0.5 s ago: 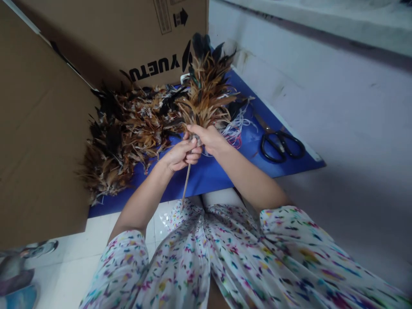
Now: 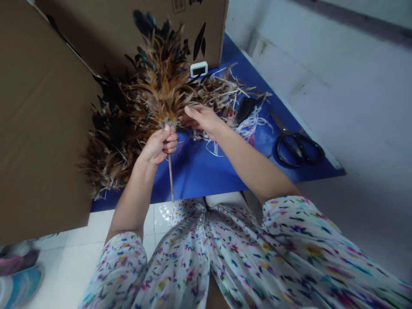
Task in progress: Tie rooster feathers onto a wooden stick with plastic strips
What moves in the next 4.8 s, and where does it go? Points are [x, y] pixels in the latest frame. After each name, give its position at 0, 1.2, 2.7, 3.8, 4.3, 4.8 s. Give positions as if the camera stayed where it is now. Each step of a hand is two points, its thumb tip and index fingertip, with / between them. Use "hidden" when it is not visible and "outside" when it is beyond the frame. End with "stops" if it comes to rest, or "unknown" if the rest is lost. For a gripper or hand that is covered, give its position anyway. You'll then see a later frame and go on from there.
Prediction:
wooden stick with rooster feathers: [165, 96] [156, 107] [164, 109] [168, 108] [169, 108] [173, 110]
red plastic strip: hidden [199, 92] hidden [260, 138] [280, 118] [237, 117]
left hand: [173, 125]/[169, 135] [164, 131]/[162, 139] [173, 131]/[168, 141] [173, 134]/[172, 141] [177, 133]/[170, 143] [180, 133]/[174, 145]
right hand: [181, 109]/[182, 116] [203, 107]/[204, 103] unknown

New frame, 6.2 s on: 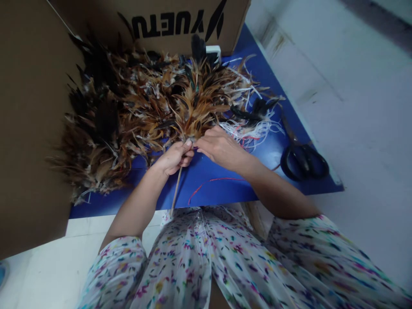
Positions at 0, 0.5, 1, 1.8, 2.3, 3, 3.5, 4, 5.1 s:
wooden stick with rooster feathers: [194, 110] [204, 108] [236, 102] [249, 145] [180, 116] [193, 139] [218, 169] [218, 45] [170, 69]
red plastic strip: [194, 148] [203, 145] [218, 145] [217, 146] [221, 126] [251, 127] [181, 85] [179, 132] [168, 133]
left hand: [198, 138]/[190, 150] [201, 140]/[193, 150] [212, 148]/[208, 153] [199, 155]/[195, 154] [134, 131]/[135, 133] [144, 132]/[147, 135] [167, 149]/[162, 154] [137, 122]/[138, 121] [154, 118]/[153, 127]
right hand: [198, 147]/[197, 150] [208, 144]/[207, 146] [226, 142]/[225, 142] [229, 137]/[231, 134] [303, 129]/[282, 128] unknown

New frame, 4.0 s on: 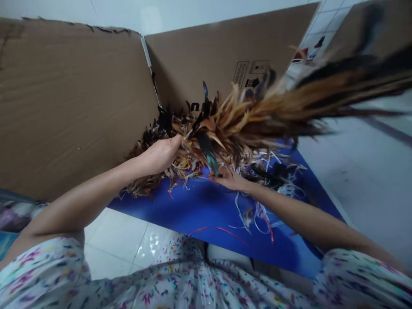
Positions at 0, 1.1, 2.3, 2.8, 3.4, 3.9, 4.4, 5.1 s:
wooden stick with rooster feathers: [232, 127] [206, 130] [231, 171] [233, 186] [205, 123] [200, 130] [204, 133] [215, 132]
red plastic strip: [201, 165] [193, 164] [220, 167] [211, 171] [202, 159] [189, 166] [194, 187] [199, 187]
left hand: [179, 151]/[179, 151] [188, 153]/[185, 158] [195, 161]/[192, 161] [192, 168]/[191, 169] [183, 150]/[174, 154] [187, 151]/[183, 155] [187, 158]/[185, 162] [190, 159]/[190, 155]
right hand: [208, 172]/[207, 175] [193, 167]/[192, 165] [202, 149]/[202, 150] [202, 159]/[202, 160] [216, 174]/[214, 177] [187, 163]/[190, 159] [192, 160]/[189, 165] [194, 156]/[195, 164]

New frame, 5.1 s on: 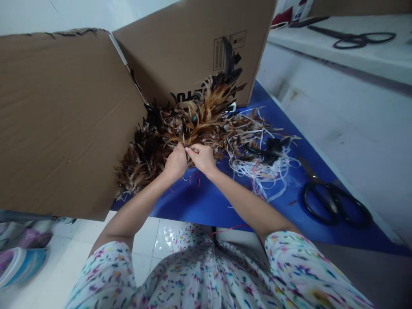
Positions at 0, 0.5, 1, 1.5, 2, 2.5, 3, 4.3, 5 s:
wooden stick with rooster feathers: [202, 120] [206, 115] [205, 117] [206, 113] [206, 111] [207, 109] [206, 112] [187, 130] [191, 137]
left hand: [183, 152]/[183, 148] [185, 145]/[191, 148] [186, 146]/[190, 140] [186, 142]/[188, 135] [190, 144]/[189, 139] [190, 143]/[189, 140] [192, 145]/[185, 142] [184, 145]/[184, 149] [189, 150]/[188, 154]
right hand: [186, 148]/[188, 155] [189, 144]/[192, 151] [192, 145]/[195, 152] [190, 143]/[189, 144] [192, 142]/[193, 147] [193, 139]/[196, 148] [191, 140]/[192, 146] [189, 151]/[195, 155] [193, 158]/[195, 158]

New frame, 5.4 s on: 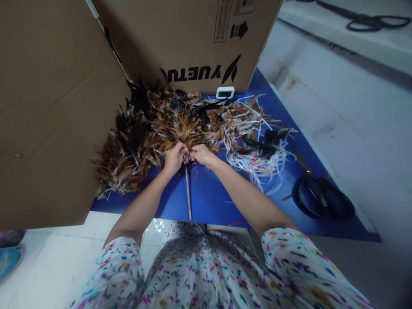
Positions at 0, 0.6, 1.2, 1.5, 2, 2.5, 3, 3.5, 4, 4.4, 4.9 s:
red plastic strip: [195, 169] [205, 169] [203, 171] [186, 156] [185, 171] [180, 171] [176, 171] [184, 171] stops
left hand: [185, 148]/[186, 152] [188, 151]/[186, 151] [190, 153]/[189, 154] [189, 153]/[188, 155] [188, 153]/[187, 154] [188, 152]/[186, 154] [191, 155]/[181, 153] [185, 153]/[185, 153] stops
right hand: [190, 154]/[191, 158] [198, 150]/[191, 149] [193, 151]/[187, 150] [185, 170]/[183, 174] [194, 152]/[187, 150] [193, 150]/[189, 152] [192, 154]/[189, 156] [192, 151]/[185, 151] [189, 151]/[187, 150] [188, 151]/[186, 151] [193, 151]/[191, 149]

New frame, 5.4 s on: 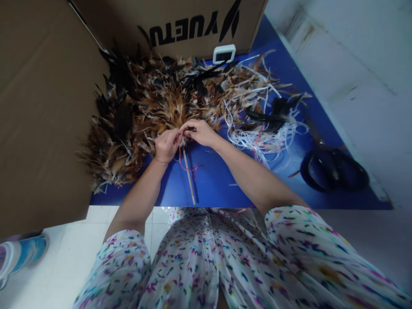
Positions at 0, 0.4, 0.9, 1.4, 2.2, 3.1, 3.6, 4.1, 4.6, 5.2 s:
wooden stick with rooster feathers: [176, 112] [176, 112] [176, 112] [177, 112] [176, 113] [172, 103] [172, 114] [168, 112] [169, 118] [172, 119]
red plastic strip: [180, 158] [178, 157] [178, 158] [171, 156] [175, 159] [181, 154] [183, 153] [184, 151] [199, 141] [197, 141]
left hand: [181, 134]/[181, 132] [181, 133]/[181, 132] [182, 134]/[180, 131] [178, 134]/[174, 129] [176, 137]/[178, 138] [184, 135]/[186, 137] [179, 133]/[179, 137] [176, 127]/[174, 131] [184, 132]/[180, 133] [186, 139]/[189, 135]
right hand: [185, 134]/[180, 134] [185, 132]/[183, 133] [184, 133]/[184, 134] [187, 134]/[187, 134] [190, 136]/[190, 137] [189, 124]/[191, 125] [186, 129]/[188, 127] [190, 127]/[190, 128] [187, 132]/[188, 135] [190, 136]/[189, 136]

